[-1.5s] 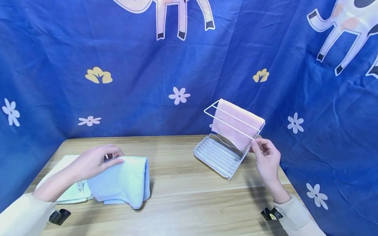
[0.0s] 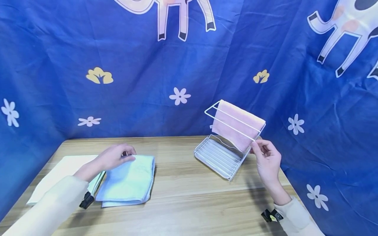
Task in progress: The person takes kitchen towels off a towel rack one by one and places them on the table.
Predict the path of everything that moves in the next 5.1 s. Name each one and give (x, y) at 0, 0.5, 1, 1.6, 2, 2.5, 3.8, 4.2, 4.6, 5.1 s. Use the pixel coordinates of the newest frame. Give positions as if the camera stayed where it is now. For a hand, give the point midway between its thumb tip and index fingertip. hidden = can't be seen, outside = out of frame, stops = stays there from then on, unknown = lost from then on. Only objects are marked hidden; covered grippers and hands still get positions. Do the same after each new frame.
left hand: (125, 159) (127, 158) (128, 159) (128, 158) (126, 153) (141, 151) (199, 131) (216, 120) (226, 116) (232, 111)

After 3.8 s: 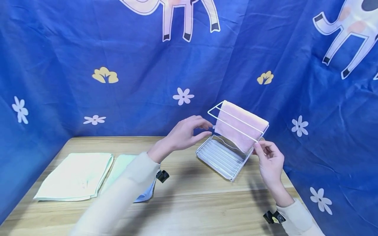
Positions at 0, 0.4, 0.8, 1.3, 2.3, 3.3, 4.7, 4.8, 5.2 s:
left hand: (202, 131) (219, 121) (229, 116) (235, 111) (236, 112) (236, 112) (237, 110) (236, 109) (232, 103)

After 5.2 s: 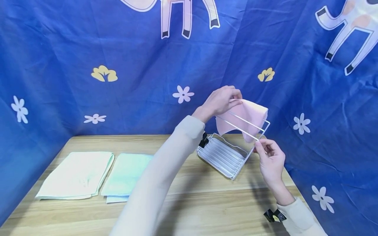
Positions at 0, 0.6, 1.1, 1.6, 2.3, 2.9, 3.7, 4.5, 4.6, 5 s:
pink towel: (242, 117) (240, 108) (234, 102) (225, 97) (205, 92) (189, 100) (171, 115) (165, 139) (166, 142) (172, 157)
left hand: (233, 101) (224, 93) (213, 88) (203, 84) (185, 76) (172, 79) (153, 94) (152, 121) (152, 125) (159, 140)

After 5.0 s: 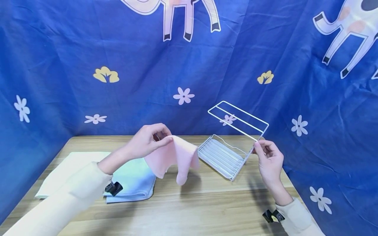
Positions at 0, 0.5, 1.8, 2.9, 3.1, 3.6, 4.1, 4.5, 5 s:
pink towel: (174, 157) (180, 169) (189, 192) (187, 176) (187, 177) (187, 177) (187, 177) (188, 179) (188, 186)
left hand: (160, 140) (167, 153) (179, 176) (178, 158) (178, 159) (179, 158) (181, 159) (182, 163) (184, 170)

